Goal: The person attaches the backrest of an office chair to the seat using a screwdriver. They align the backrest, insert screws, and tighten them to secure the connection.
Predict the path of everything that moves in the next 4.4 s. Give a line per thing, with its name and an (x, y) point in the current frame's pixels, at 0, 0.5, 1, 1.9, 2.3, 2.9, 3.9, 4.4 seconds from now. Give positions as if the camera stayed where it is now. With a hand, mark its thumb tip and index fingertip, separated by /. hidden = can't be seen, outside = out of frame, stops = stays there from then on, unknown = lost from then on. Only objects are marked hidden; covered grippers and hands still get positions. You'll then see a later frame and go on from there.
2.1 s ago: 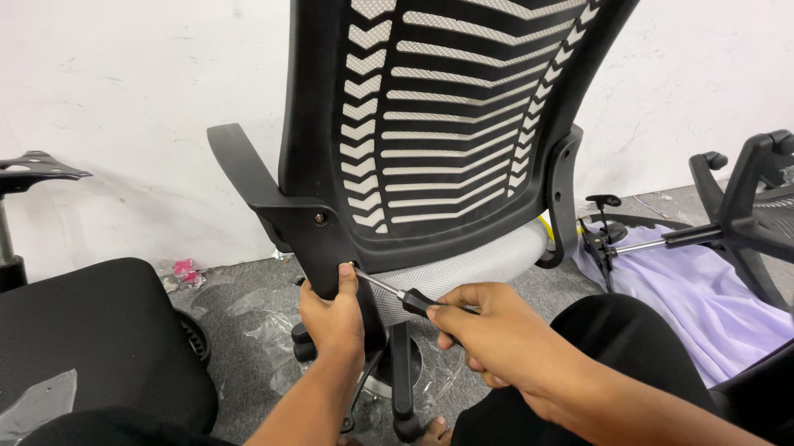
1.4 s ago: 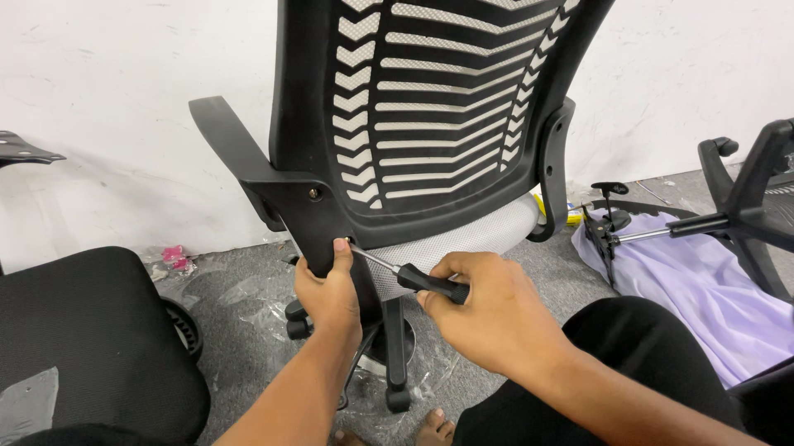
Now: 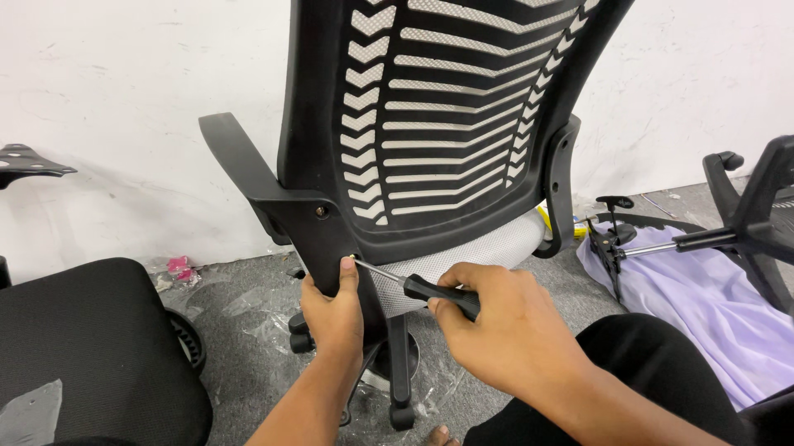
left hand: (347, 260)/(333, 269) (351, 259)/(336, 267) (350, 259)/(335, 265) (347, 268)/(336, 269) (347, 266)/(333, 265) (349, 265)/(335, 266) (363, 256)/(336, 265) (363, 258)/(340, 266)
right hand: (441, 309)/(447, 301) (429, 312)/(449, 300) (429, 305)/(440, 304) (440, 283)/(438, 304) (438, 306)/(448, 299) (421, 326)/(433, 307) (418, 315)/(429, 330) (423, 307)/(428, 331)

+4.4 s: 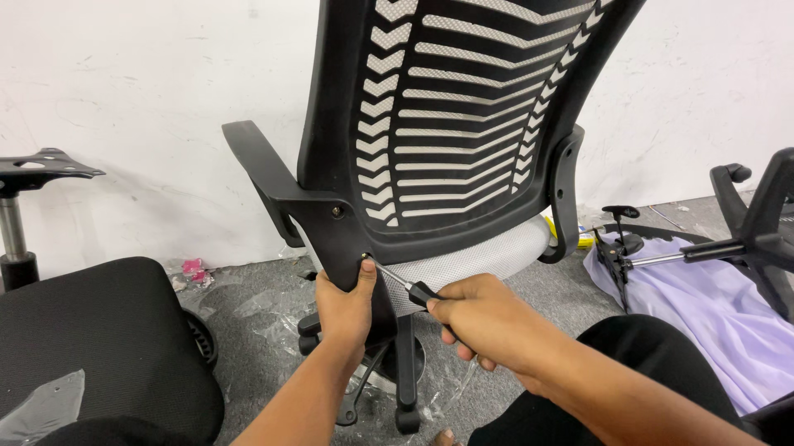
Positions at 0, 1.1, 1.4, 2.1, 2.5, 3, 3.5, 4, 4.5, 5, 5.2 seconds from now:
black-handled screwdriver: (422, 294) (422, 294) (425, 292) (450, 281) (563, 263) outside outside outside outside outside outside
left hand: (372, 258)/(349, 267) (372, 257)/(350, 270) (370, 257)/(349, 267) (369, 279)/(333, 306) (520, 266)/(535, 273) outside outside outside outside outside outside
right hand: (430, 303)/(434, 326) (430, 301)/(439, 307) (433, 309)/(448, 303) (458, 292)/(450, 309) (539, 280)/(533, 279) outside outside outside outside outside outside

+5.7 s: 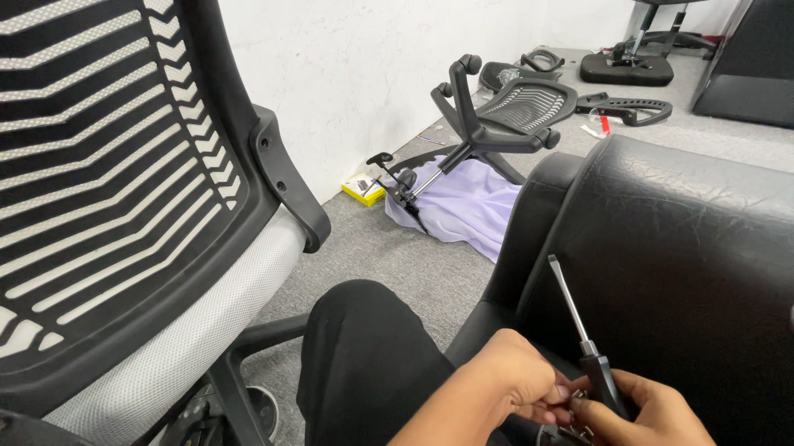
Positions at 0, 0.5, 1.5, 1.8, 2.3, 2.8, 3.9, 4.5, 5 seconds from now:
black-handled screwdriver: (594, 363) (606, 361) (614, 378) (617, 385) (474, 228) (279, 239) (235, 277) (231, 317) (182, 372)
office chair with slatted backrest and grey seat: (124, 254) (124, 254) (124, 254) (124, 254) (124, 254) (124, 254) (116, 282) (77, 297) outside
brass screw: (576, 395) (573, 413) (595, 423) (584, 435) hidden hidden hidden hidden hidden
brass screw: hidden hidden (617, 422) (601, 433) hidden hidden hidden hidden hidden
left hand: (565, 389)/(570, 394) (562, 394)/(568, 399) (583, 409)/(603, 417) (567, 406)/(576, 420) (449, 240)/(455, 246) (191, 292)/(182, 291) (28, 401)/outside outside outside
right hand: (582, 400)/(585, 393) (580, 397)/(593, 401) (602, 425)/(611, 416) (611, 441)/(627, 424) (454, 265)/(459, 277) (248, 252)/(261, 256) (207, 295)/(217, 299) (202, 348)/(206, 350) (141, 419)/(159, 408)

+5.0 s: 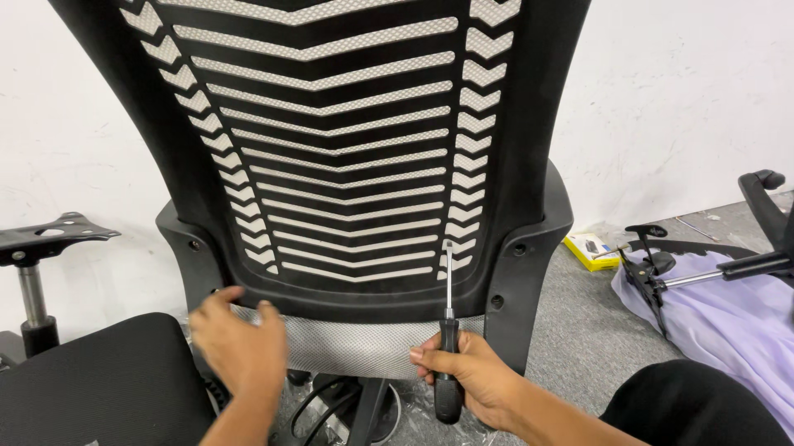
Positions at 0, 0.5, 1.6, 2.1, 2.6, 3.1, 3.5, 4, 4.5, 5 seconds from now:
black-handled screwdriver: (449, 332) (498, 315) (570, 260) (571, 260) (569, 260) (608, 208) (570, 172) (569, 160) (574, 163) (587, 184)
brass screw: hidden (451, 335) (512, 246) (518, 244) hidden hidden hidden hidden hidden hidden
brass screw: hidden hidden (547, 271) (562, 266) (559, 267) (581, 233) hidden hidden hidden (562, 216)
left hand: (266, 306)/(232, 296) (458, 336)/(465, 329) (519, 255)/(513, 250) (526, 250)/(517, 246) (521, 243)/(493, 236) (522, 244)/(505, 240) (524, 243)/(509, 242) (527, 244)/(510, 249) (528, 246)/(509, 249) (521, 245)/(502, 247)
right hand: (413, 352)/(423, 350) (460, 327)/(462, 335) (546, 249)/(554, 248) (549, 256)/(558, 252) (546, 260)/(555, 256) (576, 216)/(585, 198) (529, 189)/(540, 180) (534, 180)/(542, 174) (536, 180)/(547, 175) (550, 188)/(556, 184)

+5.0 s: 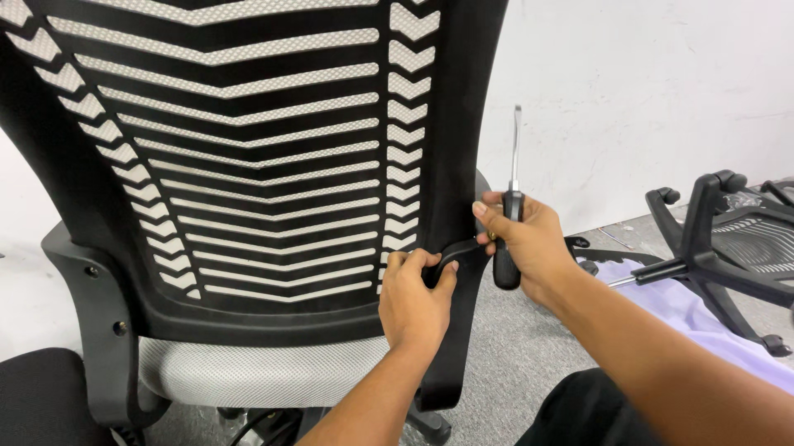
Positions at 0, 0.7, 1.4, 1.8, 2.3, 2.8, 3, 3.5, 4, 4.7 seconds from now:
black-handled screwdriver: (512, 204) (479, 282) (443, 344) (435, 344) (442, 351) (434, 351) (436, 350) (434, 349) (440, 349) (421, 355)
office chair with slatted backrest and grey seat: (283, 254) (283, 254) (283, 254) (283, 254) (283, 254) (283, 254) (283, 254) (283, 254) (277, 258) (268, 265)
brass screw: hidden (453, 263) (453, 263) (453, 263) (453, 263) (457, 268) (456, 267) (452, 268) (450, 270) (444, 281)
brass screw: (491, 235) (498, 271) (503, 302) hidden hidden hidden hidden hidden hidden hidden
left hand: (453, 266)/(436, 268) (440, 287)/(426, 290) (443, 368)/(450, 388) (433, 370)/(442, 390) (431, 379)/(439, 395) (423, 381)/(435, 396) (423, 382)/(437, 396) (424, 377)/(434, 395) (426, 367)/(444, 388) (435, 402)/(395, 363)
right hand: (477, 208)/(484, 204) (478, 268)/(468, 277) (490, 248)/(487, 272) (465, 270)/(464, 277) (461, 278)/(484, 232) (475, 282)/(485, 218) (472, 279)/(483, 218) (463, 281)/(475, 223) (466, 285)/(475, 222) (460, 299)/(474, 231)

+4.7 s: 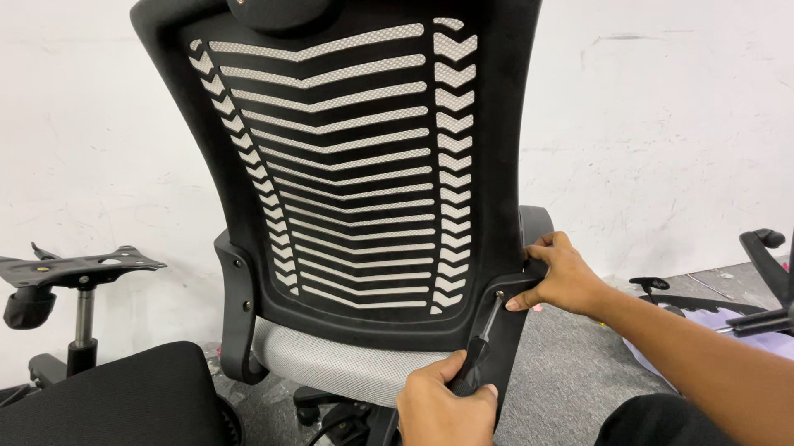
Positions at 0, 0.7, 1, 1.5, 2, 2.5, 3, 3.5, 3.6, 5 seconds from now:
black-handled screwdriver: (478, 348) (466, 367) (470, 354) (463, 358) (458, 363) (455, 350) stops
left hand: (488, 386)/(455, 355) (458, 428)/(460, 369) (475, 388)/(454, 366) (439, 365)/(442, 384) (447, 396)/(414, 392) (449, 394)/(441, 357) (454, 375)/(421, 348) (452, 384)/(402, 359) (437, 365)/(428, 382) (459, 383)/(425, 353)
right hand: (514, 313)/(527, 255) (503, 315)/(523, 261) (501, 313)/(520, 262) (500, 318)/(522, 264) (503, 323)/(522, 265) (500, 319)/(524, 261) (498, 317)/(518, 261) (496, 314)/(519, 265) (496, 316)/(520, 262) (495, 316)/(515, 267)

